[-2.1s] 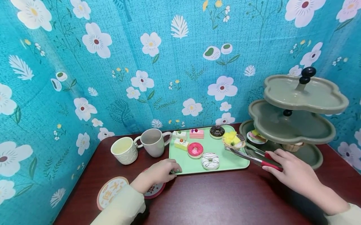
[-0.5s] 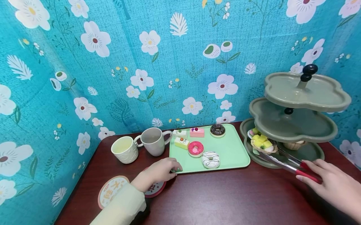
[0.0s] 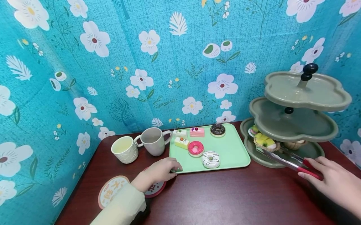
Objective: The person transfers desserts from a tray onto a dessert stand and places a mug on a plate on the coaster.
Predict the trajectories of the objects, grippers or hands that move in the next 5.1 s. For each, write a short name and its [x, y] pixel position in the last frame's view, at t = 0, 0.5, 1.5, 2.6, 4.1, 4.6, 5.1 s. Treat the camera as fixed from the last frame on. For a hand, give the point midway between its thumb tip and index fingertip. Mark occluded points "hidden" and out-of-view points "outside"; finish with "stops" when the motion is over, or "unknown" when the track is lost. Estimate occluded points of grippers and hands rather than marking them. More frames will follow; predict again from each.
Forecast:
metal tongs with red handles: [291, 161] [291, 161] [292, 162] [297, 165] [314, 180] [297, 179] [268, 167]
right hand: [310, 169] [311, 170] [311, 171] [317, 175] [332, 189] [315, 189] [285, 176]

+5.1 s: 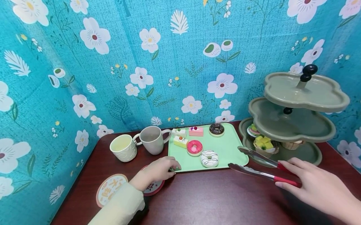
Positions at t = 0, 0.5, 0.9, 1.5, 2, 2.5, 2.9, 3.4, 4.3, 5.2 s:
metal tongs with red handles: [266, 167] [243, 161] [233, 161] [230, 157] [230, 158] [230, 158] [232, 157] [235, 156] [261, 135] [293, 126]
white donut with chocolate stripes: [209, 159] [209, 159] [209, 159] [210, 154] [211, 153] [211, 153] [211, 153] [212, 150] [233, 123] [267, 114]
right hand: [283, 176] [257, 167] [246, 166] [244, 162] [244, 163] [243, 163] [245, 162] [250, 160] [277, 141] [314, 133]

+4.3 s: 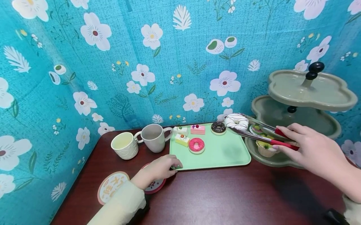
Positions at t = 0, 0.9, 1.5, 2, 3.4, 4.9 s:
metal tongs with red handles: [265, 134] [298, 125] [302, 126] [302, 127] [306, 126] [233, 146]
white donut with chocolate stripes: [236, 122] [271, 113] [276, 115] stops
right hand: [281, 141] [320, 133] [319, 134] [321, 136] [323, 131] [247, 150]

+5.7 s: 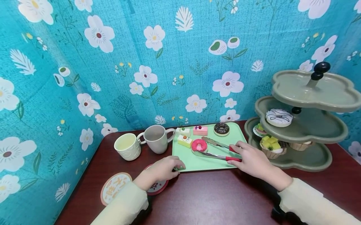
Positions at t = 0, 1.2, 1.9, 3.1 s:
metal tongs with red handles: [219, 151] [219, 150] [225, 150] [248, 149]
pink frosted donut: [199, 146] [201, 146] [205, 145] [223, 142]
right hand: [232, 155] [231, 154] [238, 154] [264, 155]

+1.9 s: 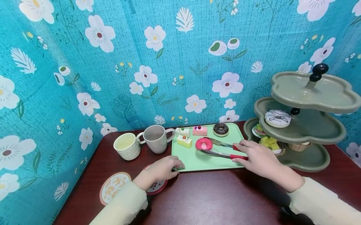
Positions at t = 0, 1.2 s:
metal tongs with red handles: [224, 150] [247, 149]
pink frosted donut: [204, 145] [222, 142]
right hand: [237, 154] [263, 155]

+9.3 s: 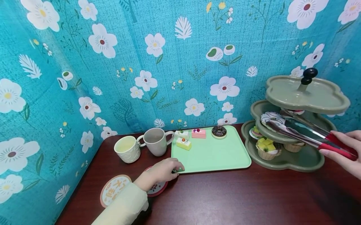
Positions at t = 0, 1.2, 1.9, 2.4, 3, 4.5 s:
metal tongs with red handles: hidden [242, 138] [231, 140] [233, 139] [232, 139] [230, 141]

